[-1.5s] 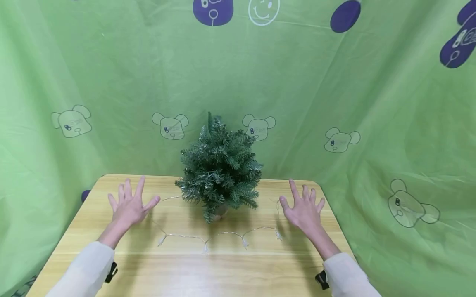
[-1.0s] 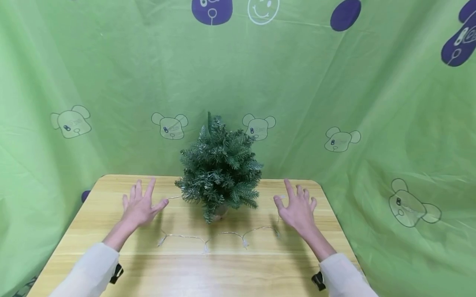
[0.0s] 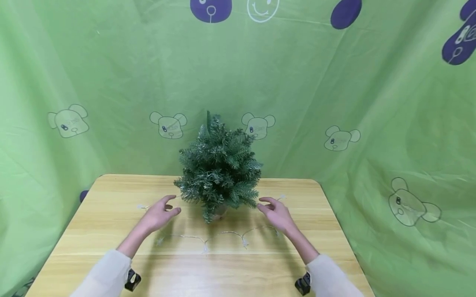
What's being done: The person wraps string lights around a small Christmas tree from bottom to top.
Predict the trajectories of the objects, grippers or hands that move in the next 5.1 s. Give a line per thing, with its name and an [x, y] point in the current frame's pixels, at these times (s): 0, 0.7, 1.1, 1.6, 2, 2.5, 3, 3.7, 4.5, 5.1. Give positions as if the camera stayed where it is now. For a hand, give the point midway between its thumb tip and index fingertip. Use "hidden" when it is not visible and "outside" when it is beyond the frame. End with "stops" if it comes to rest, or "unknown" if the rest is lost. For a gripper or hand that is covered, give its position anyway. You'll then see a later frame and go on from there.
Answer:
white star string lights: [223, 232] [223, 232] [223, 232] [223, 232] [223, 233] [221, 237] [220, 237] [220, 239] [218, 242] [218, 236]
left hand: [191, 201] [199, 221] [201, 229] [202, 234] [200, 237] [204, 239] [204, 241] [204, 243] [203, 244] [199, 239]
right hand: [270, 200] [254, 214] [248, 221] [246, 227] [245, 232] [245, 235] [244, 236] [247, 233] [253, 230] [258, 233]

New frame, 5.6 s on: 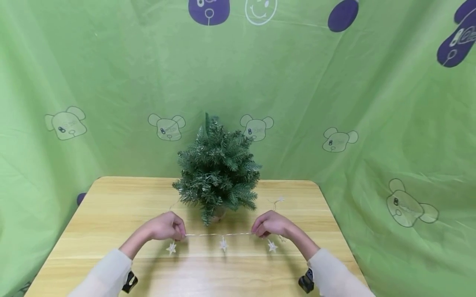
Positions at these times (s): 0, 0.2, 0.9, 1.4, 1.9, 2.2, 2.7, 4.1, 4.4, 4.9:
white star string lights: [223, 235] [229, 233] [234, 228] [234, 224] [235, 228] [237, 232] [237, 229] [239, 200] [239, 201] [242, 220]
left hand: [195, 237] [194, 235] [174, 233] [170, 228] [164, 233] [162, 235] [158, 233] [163, 180] [170, 176] [177, 198]
right hand: [267, 232] [273, 230] [292, 227] [300, 221] [309, 224] [312, 228] [314, 225] [315, 213] stops

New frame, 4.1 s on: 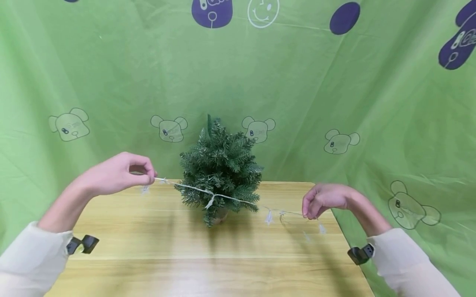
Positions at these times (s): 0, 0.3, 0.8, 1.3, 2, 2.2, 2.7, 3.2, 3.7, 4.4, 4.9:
white star string lights: [242, 201] [242, 202] [244, 221] [252, 231] [261, 211] [264, 204] [262, 182] [275, 179] [278, 175] [282, 177] [283, 174]
left hand: [166, 181] [173, 177] [180, 200] [192, 217] [203, 211] [201, 211] [201, 211] [222, 209] [227, 204] [249, 200] [252, 196]
right hand: [317, 215] [317, 216] [320, 215] [321, 215] [323, 196] [325, 189] [332, 157] [340, 142] [351, 137] [339, 139] [338, 135]

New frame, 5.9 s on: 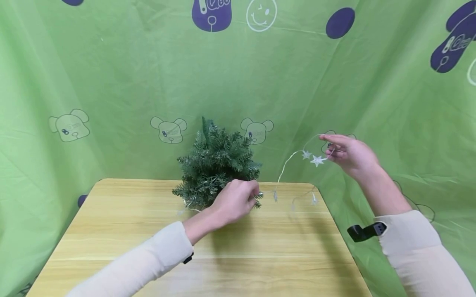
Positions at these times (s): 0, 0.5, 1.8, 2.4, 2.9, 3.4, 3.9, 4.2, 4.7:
white star string lights: [282, 173] [282, 173] [278, 168] [277, 170] [295, 167] [292, 168] [293, 170] [290, 171] [291, 159]
left hand: [266, 196] [266, 191] [263, 181] [262, 187] [299, 160] [312, 149] [307, 155] [305, 153] [301, 140]
right hand: [334, 137] [333, 137] [332, 138] [327, 143] [319, 150] [315, 151] [314, 153] [313, 154] [314, 158]

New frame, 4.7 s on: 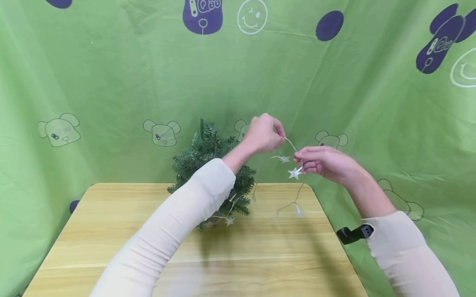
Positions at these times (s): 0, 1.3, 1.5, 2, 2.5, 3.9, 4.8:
white star string lights: [283, 159] [270, 141] [272, 146] [262, 143] [260, 140] [260, 138] [255, 140]
left hand: [293, 141] [272, 128] [275, 132] [265, 129] [263, 125] [252, 120] [245, 122]
right hand: [306, 159] [305, 160] [305, 160] [304, 161] [302, 162] [300, 163] [298, 164]

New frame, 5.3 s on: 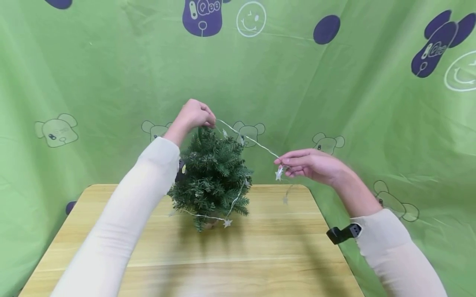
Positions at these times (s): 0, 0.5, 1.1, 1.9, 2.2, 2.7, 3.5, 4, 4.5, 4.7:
white star string lights: [242, 139] [241, 139] [234, 138] [237, 140] [245, 143] [249, 130] [228, 134] [220, 136] [218, 157] [218, 165]
left hand: [228, 122] [221, 124] [215, 127] [237, 119] [263, 133] [255, 127] [215, 111] [196, 120] [185, 145] [184, 156]
right hand: [291, 164] [289, 163] [285, 158] [282, 156] [281, 155] [281, 155] [280, 157] [279, 161] [277, 171] [276, 176]

